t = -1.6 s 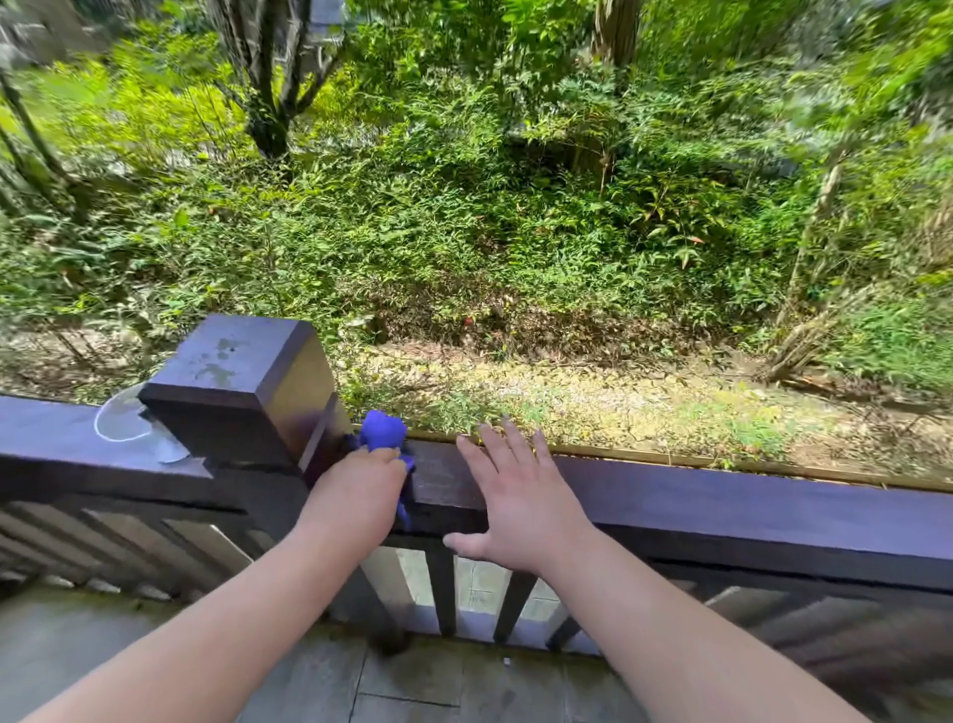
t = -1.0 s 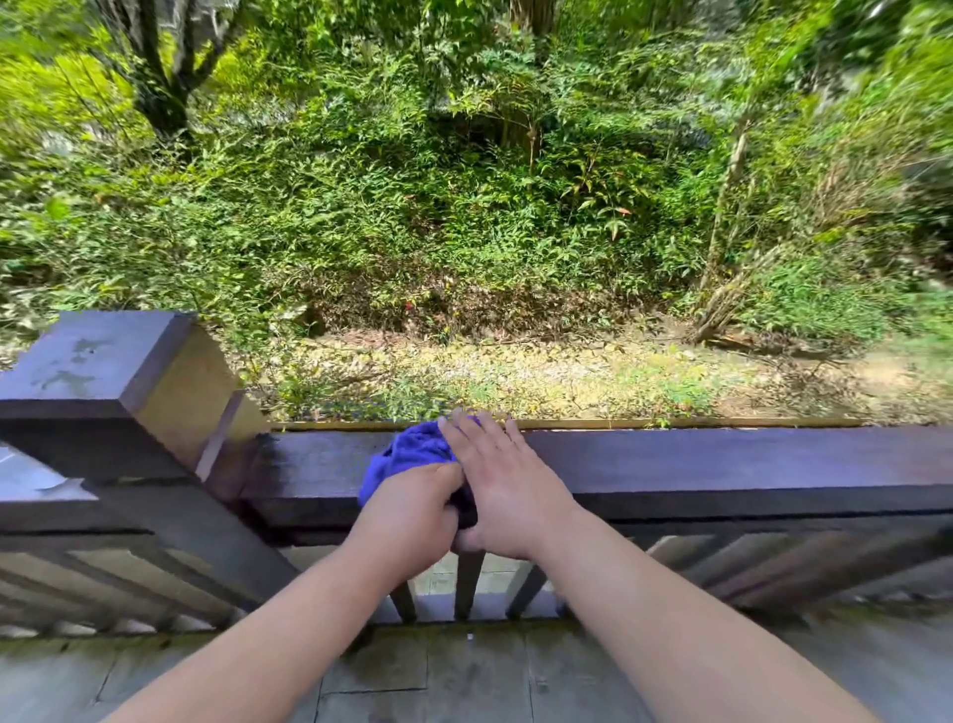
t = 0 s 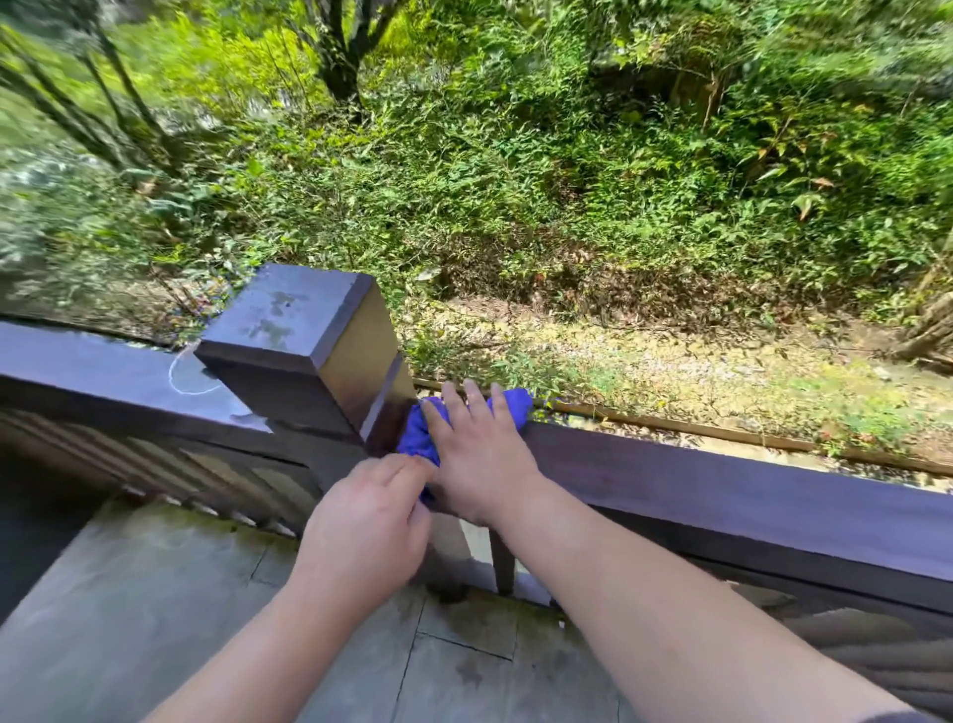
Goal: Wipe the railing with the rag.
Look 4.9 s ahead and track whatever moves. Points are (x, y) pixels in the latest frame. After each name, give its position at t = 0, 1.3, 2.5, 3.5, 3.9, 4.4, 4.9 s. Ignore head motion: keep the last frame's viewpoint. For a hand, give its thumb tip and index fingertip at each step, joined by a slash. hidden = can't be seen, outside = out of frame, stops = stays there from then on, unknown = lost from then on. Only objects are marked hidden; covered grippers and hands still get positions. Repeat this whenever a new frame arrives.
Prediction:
blue rag: (454, 432) (803, 525) outside outside outside outside outside
left hand: (406, 507)/(425, 488) (643, 558)/(585, 478) outside/(879, 518) outside outside outside outside
right hand: (412, 454)/(429, 395) (801, 558)/(801, 469) (921, 583)/(920, 486) outside outside outside outside

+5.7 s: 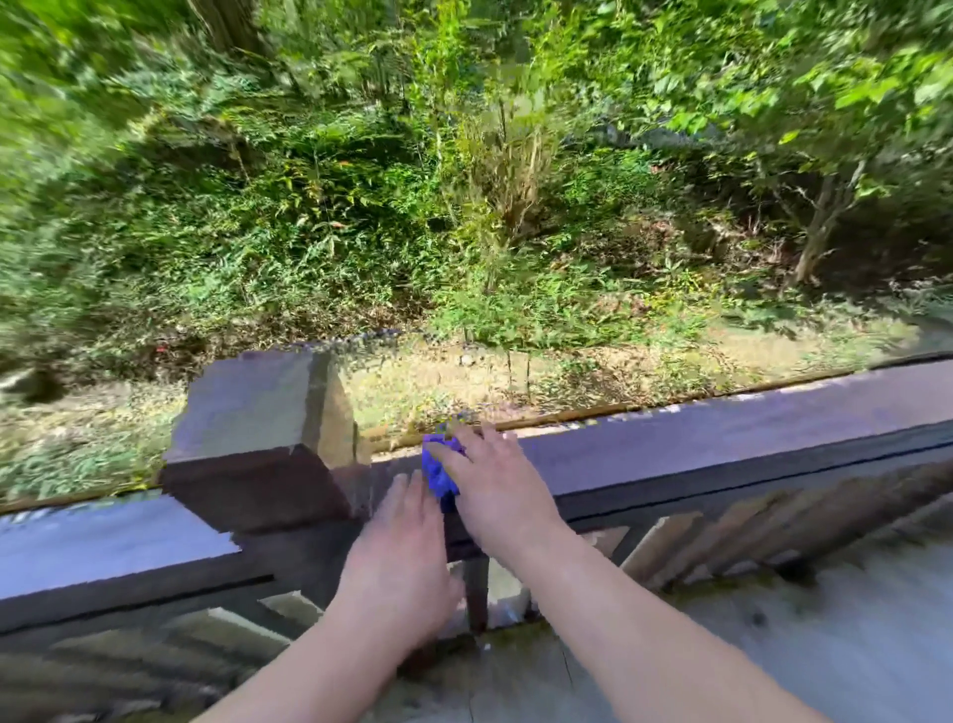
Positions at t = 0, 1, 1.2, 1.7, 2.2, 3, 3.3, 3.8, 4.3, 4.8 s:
blue rag: (447, 467) (518, 450) (559, 444) (690, 419) (767, 414) (880, 403) (950, 395) outside outside outside
left hand: (457, 562)/(430, 484) (508, 520)/(477, 452) (551, 516)/(518, 452) (701, 483)/(650, 429) (775, 460)/(733, 412) (898, 453)/(858, 404) outside/(927, 398) outside outside outside
right hand: (465, 485)/(434, 438) (494, 472)/(480, 419) (537, 464)/(521, 413) (674, 439)/(650, 393) (759, 425)/(728, 384) (888, 414)/(841, 379) (948, 404)/(914, 366) outside outside outside

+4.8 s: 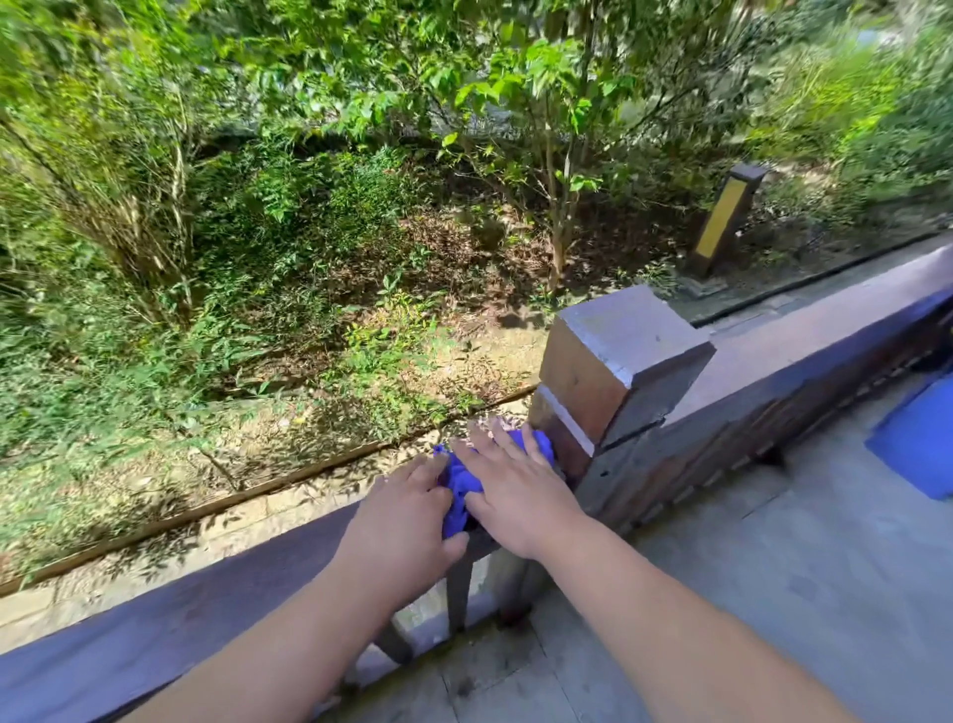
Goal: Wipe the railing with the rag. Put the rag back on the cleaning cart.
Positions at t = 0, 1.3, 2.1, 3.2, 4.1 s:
blue rag: (479, 477) outside outside hidden hidden
left hand: (465, 534)/(449, 501) (900, 702)/(863, 651) unknown
right hand: (469, 487)/(453, 433) outside unknown

